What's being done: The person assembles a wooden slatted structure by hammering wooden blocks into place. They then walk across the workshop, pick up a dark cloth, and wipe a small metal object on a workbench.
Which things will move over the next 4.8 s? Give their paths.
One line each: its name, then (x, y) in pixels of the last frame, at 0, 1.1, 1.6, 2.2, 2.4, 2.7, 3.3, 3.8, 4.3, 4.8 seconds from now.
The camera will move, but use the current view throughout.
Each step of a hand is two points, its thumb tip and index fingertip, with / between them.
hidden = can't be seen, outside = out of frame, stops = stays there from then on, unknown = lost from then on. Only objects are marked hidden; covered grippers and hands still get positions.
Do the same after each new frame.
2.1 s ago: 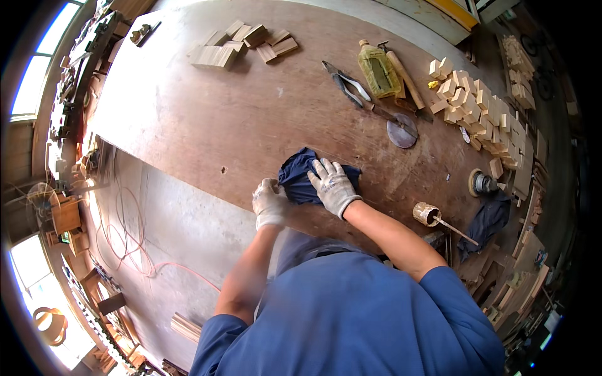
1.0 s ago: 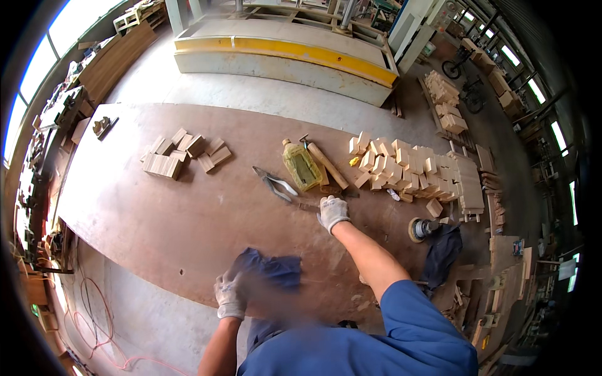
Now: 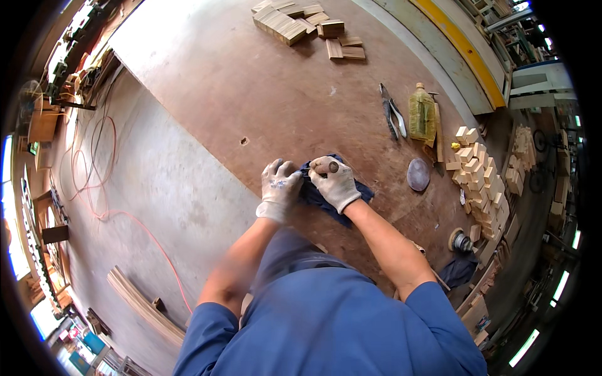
dark blue cloth: (325, 191) (325, 192) (324, 194) (326, 193) (326, 190) (331, 188) (335, 179) (344, 198) (299, 162) (314, 165)
wooden-handled chisel: (325, 168) (318, 165) (318, 161) (314, 172) (315, 172) (323, 170) (331, 190) (378, 234) (405, 225) (402, 177)
left hand: (301, 182)/(301, 175) (301, 173)/(299, 163) (301, 167)/(304, 155) (305, 171)/(304, 171) (301, 168)/(305, 166) (305, 170)/(312, 163) (299, 169)/(301, 168) (298, 168)/(299, 169) (284, 166)/(289, 165) (288, 191)/(291, 187)
right hand: (312, 172)/(314, 167) (308, 169)/(310, 166) (308, 168)/(310, 164) (309, 171)/(311, 170) (309, 172)/(312, 170) (312, 171)/(314, 169) (325, 186)/(326, 187) (365, 228)/(365, 226) (388, 218)/(386, 219) (372, 187)/(378, 190)

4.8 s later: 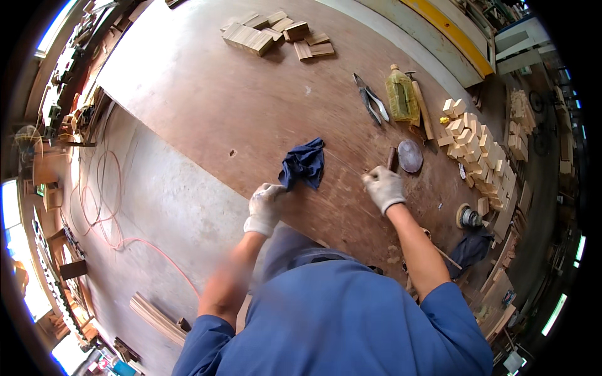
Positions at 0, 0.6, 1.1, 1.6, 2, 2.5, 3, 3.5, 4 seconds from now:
dark blue cloth: (303, 164) (299, 189) (304, 191) (326, 196) (333, 205) (308, 226) stops
left hand: (282, 194)/(284, 190) (269, 214)/(270, 210) (276, 220)/(278, 217) (285, 225)/(284, 216) (258, 235)/(248, 225) (237, 269)/(233, 268) (203, 285)/(203, 283) (197, 268)/(204, 271) (149, 254)/(154, 255)
right hand: (364, 177)/(371, 179) (323, 181)/(328, 184) (341, 190)/(344, 191) (362, 195)/(365, 191) (364, 194)/(369, 185) (292, 209)/(303, 201) (205, 203)/(213, 199) (200, 178)/(204, 171) (86, 190)/(88, 189)

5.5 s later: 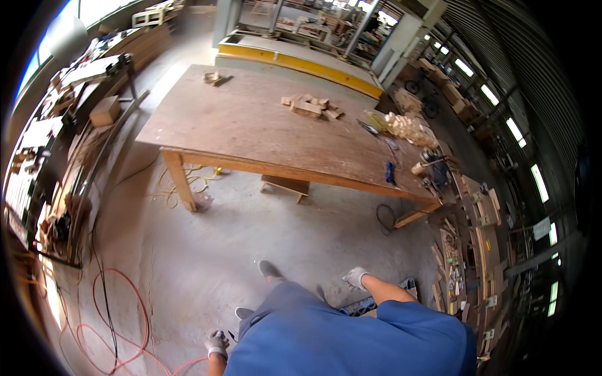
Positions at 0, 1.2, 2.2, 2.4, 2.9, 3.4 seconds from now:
dark blue cloth: (389, 173) (359, 173) (148, 375) (116, 371) hidden hidden
left hand: (218, 330)/(217, 329) (288, 315)/(283, 317) (167, 367)/(165, 360) (139, 363)/(139, 359) outside unknown
right hand: (342, 278)/(345, 281) (340, 186)/(340, 177) (143, 352)/(147, 353) (125, 359)/(129, 359) outside unknown

